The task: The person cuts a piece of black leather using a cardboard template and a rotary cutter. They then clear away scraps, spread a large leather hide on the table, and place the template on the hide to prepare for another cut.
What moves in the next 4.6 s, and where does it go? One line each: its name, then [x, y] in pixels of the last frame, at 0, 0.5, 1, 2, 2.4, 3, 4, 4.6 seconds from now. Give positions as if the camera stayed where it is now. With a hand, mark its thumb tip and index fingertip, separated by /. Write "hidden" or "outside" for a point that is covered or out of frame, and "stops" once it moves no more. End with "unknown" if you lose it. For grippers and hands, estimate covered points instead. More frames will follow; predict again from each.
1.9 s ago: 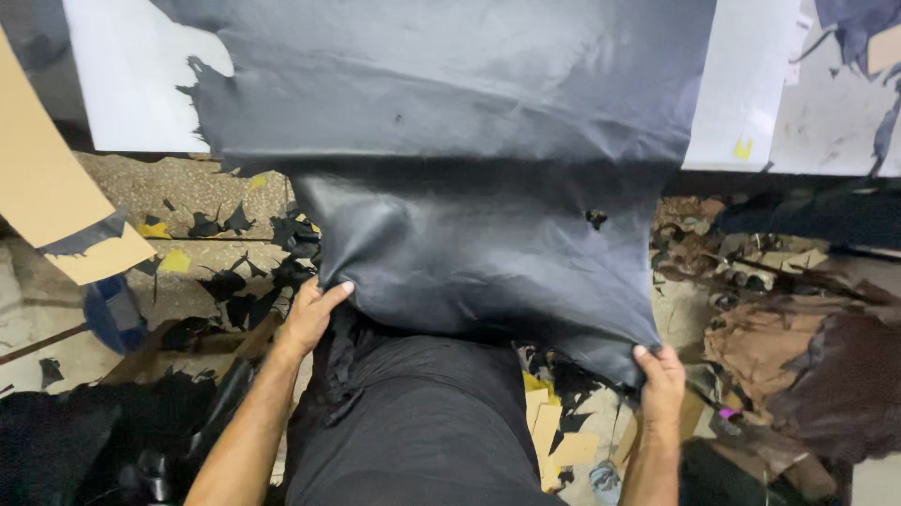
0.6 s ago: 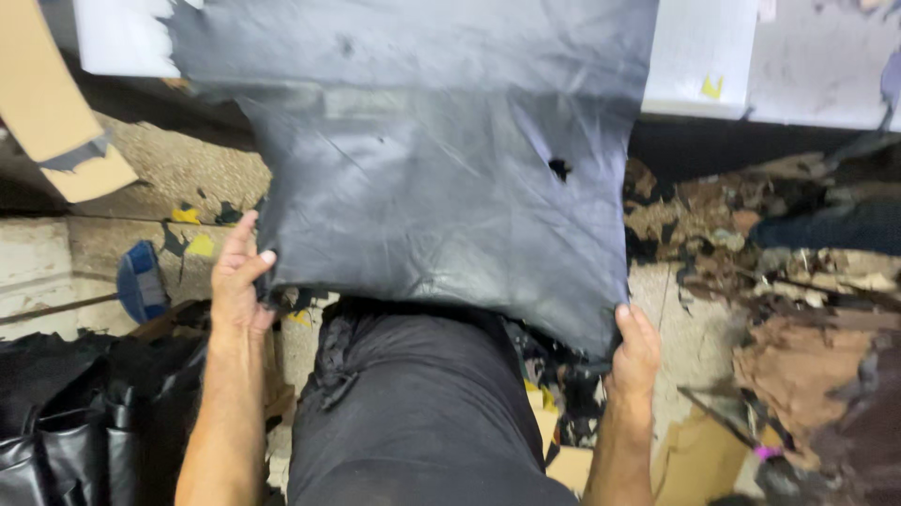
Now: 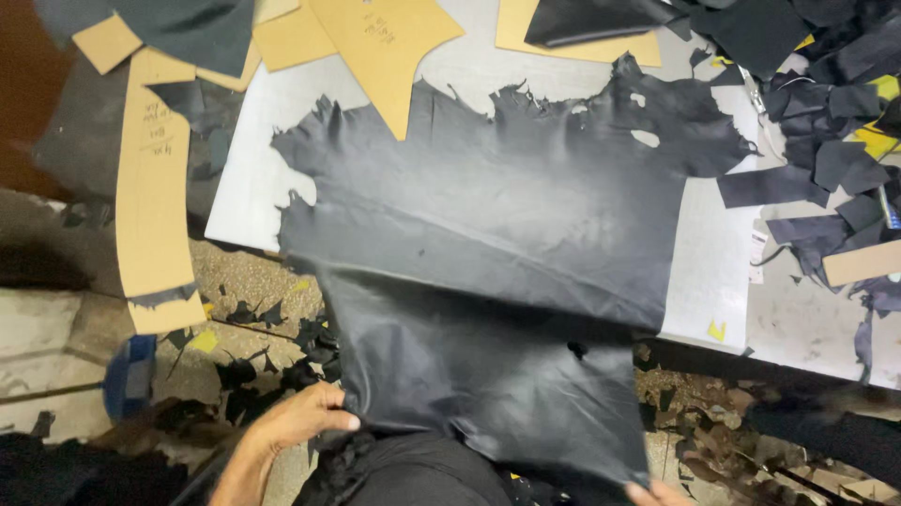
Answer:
large black leather hide: [493, 274] [610, 13] outside [469, 127] [473, 130] [472, 130] [472, 96] [472, 96]
dark grey cut leather panel: [183, 28] [183, 28] [183, 28] hidden hidden hidden outside outside
right hand: [614, 466]/[611, 461] [802, 50]/[789, 28] [814, 61]/[808, 50] [675, 288]/[690, 295] [687, 309]/[699, 304] [614, 267]/[629, 252] [463, 161]/[481, 120] [472, 57]/[474, 40]

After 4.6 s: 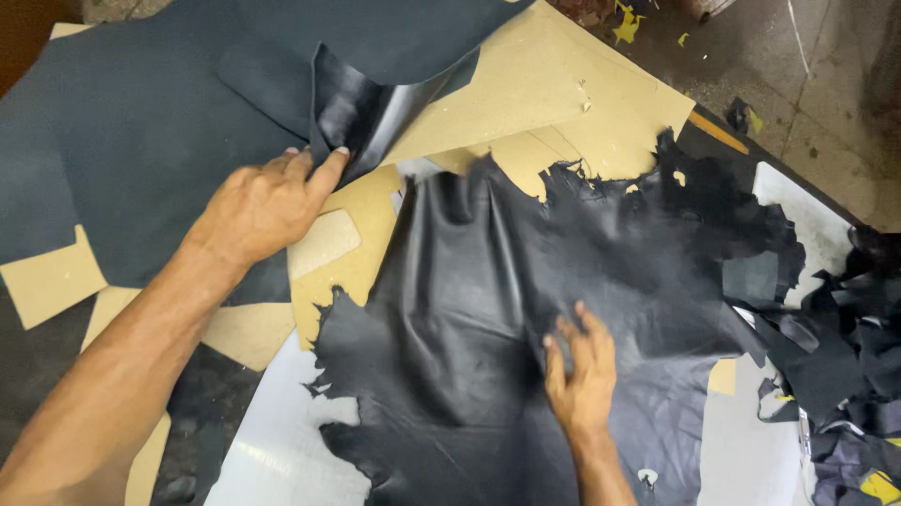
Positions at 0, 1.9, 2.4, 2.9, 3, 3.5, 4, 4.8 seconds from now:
large black leather hide: [542, 358] [542, 358] [542, 358] [542, 358] [542, 358] [542, 358] [519, 394] [547, 433]
cardboard template with punched hole: [619, 105] hidden hidden hidden [853, 116] outside outside outside
dark grey cut leather panel: [239, 119] [309, 124] [308, 114] [308, 114] [308, 114] [308, 114] [308, 114] hidden
left hand: [309, 181]/[333, 148] [347, 249]/[338, 193] [357, 246]/[340, 184] [357, 240]/[341, 177] [360, 241]/[342, 174] [367, 274]/[356, 217] outside outside/[557, 459]

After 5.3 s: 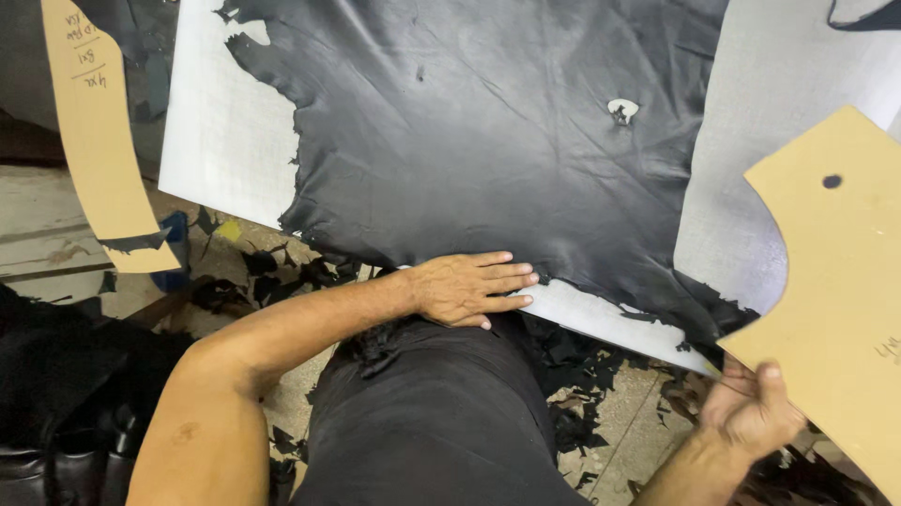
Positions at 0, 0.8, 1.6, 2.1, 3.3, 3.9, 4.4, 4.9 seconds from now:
cardboard template with punched hole: [852, 309] [896, 307] outside outside [875, 378] [889, 369] [871, 303] [703, 219]
left hand: [492, 331]/[532, 299] [361, 200]/[324, 139] [584, 240]/[611, 168] [579, 231]/[605, 180] [605, 188]/[653, 113] [631, 180]/[651, 101] [601, 317]/[633, 248] [326, 146]/[297, 97]
right hand: [769, 366]/[808, 332] [732, 321]/[781, 297] [760, 391]/[802, 372] [765, 370]/[809, 352] [744, 391]/[793, 376] [756, 389]/[805, 369] [741, 347]/[796, 320] [608, 280]/[630, 250]

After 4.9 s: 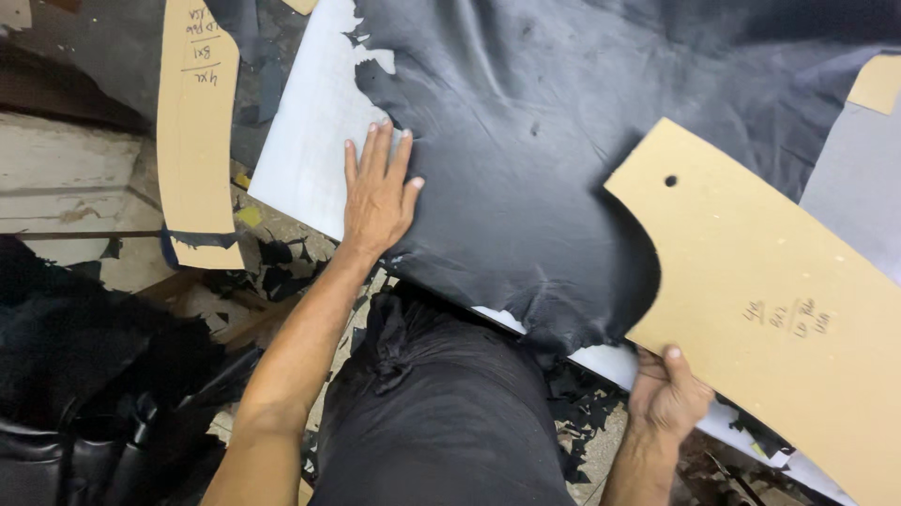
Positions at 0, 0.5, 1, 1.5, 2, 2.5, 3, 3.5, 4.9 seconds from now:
cardboard template with punched hole: [781, 309] [626, 255] [594, 250] [592, 228] [583, 217] [557, 290] [457, 365] [300, 340] [579, 231]
left hand: [422, 175]/[404, 123] [421, 191]/[436, 164] [454, 214]/[462, 188] [475, 196]/[475, 149] [483, 184]/[472, 136] [442, 220]/[429, 190] [345, 363]/[340, 243] unknown
right hand: [673, 348]/[697, 322] [555, 306]/[565, 286] [537, 319]/[522, 313] [674, 342]/[704, 334] [650, 334]/[679, 323] [674, 387]/[667, 370] [578, 502]/[575, 454] [461, 444]/[440, 392] [720, 318]/[753, 295]

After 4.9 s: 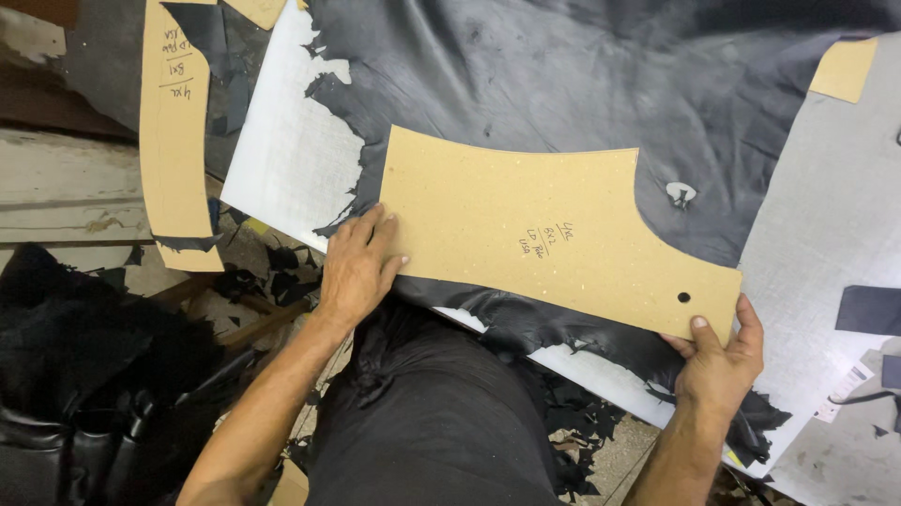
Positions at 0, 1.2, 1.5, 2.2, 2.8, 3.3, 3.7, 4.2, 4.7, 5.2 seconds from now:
cardboard template with punched hole: [549, 232] [544, 212] [540, 215] [523, 224] [523, 216] [540, 220] [552, 201] [552, 202] [565, 183] [730, 130]
left hand: [405, 260]/[398, 222] [405, 243]/[393, 199] [401, 244]/[390, 201] [385, 244]/[377, 201] [405, 248]/[379, 199] [525, 272]/[534, 208] [553, 263]/[573, 198] [553, 260]/[570, 195] [530, 195]/[548, 134] [507, 164]/[469, 95]
right hand: [700, 319]/[735, 296] [695, 294]/[750, 275] [685, 307]/[737, 295] [662, 330]/[704, 315] [665, 315]/[705, 302] [530, 354]/[540, 318] [506, 344]/[505, 327] [526, 347]/[531, 331] [675, 276]/[719, 258] [899, 298]/outside

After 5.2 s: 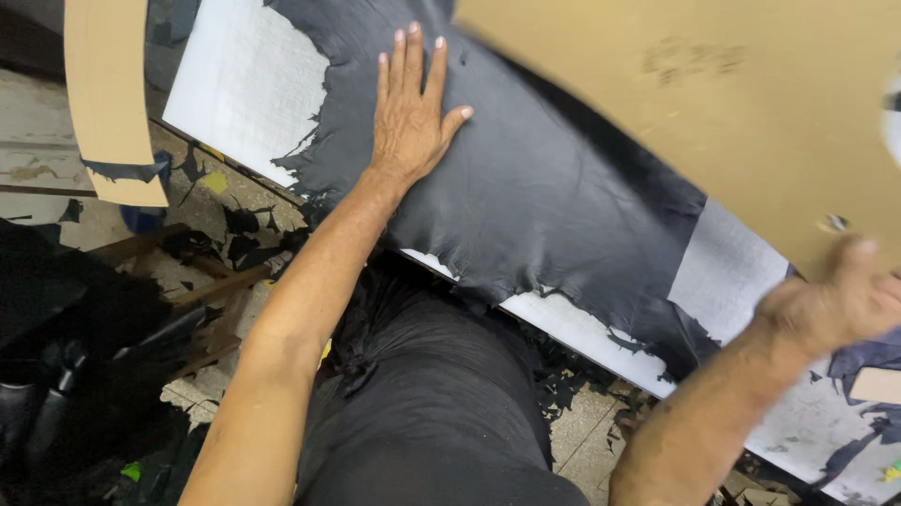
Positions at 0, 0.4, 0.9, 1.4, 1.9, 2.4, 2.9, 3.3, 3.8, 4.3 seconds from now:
cardboard template with punched hole: [704, 77] [899, 114] [830, 99] [752, 117] [701, 129] [531, 165] [519, 185] [521, 171] [498, 169] [495, 172]
left hand: [482, 102]/[446, 20] [643, 216]/[639, 137] [559, 188]/[557, 115] [388, 212]/[348, 128] [380, 224]/[339, 125] [371, 190]/[348, 120] [363, 206]/[354, 146] [362, 199]/[354, 136] [353, 200]/[348, 127] [345, 199]/[339, 126]
right hand: [845, 243]/[867, 235] outside [894, 332]/[874, 292] [875, 328]/[876, 291] [811, 284]/[820, 250] [714, 241]/[722, 220] [678, 258]/[687, 249] [675, 244]/[688, 240] [656, 296]/[669, 283] [647, 296]/[657, 288]

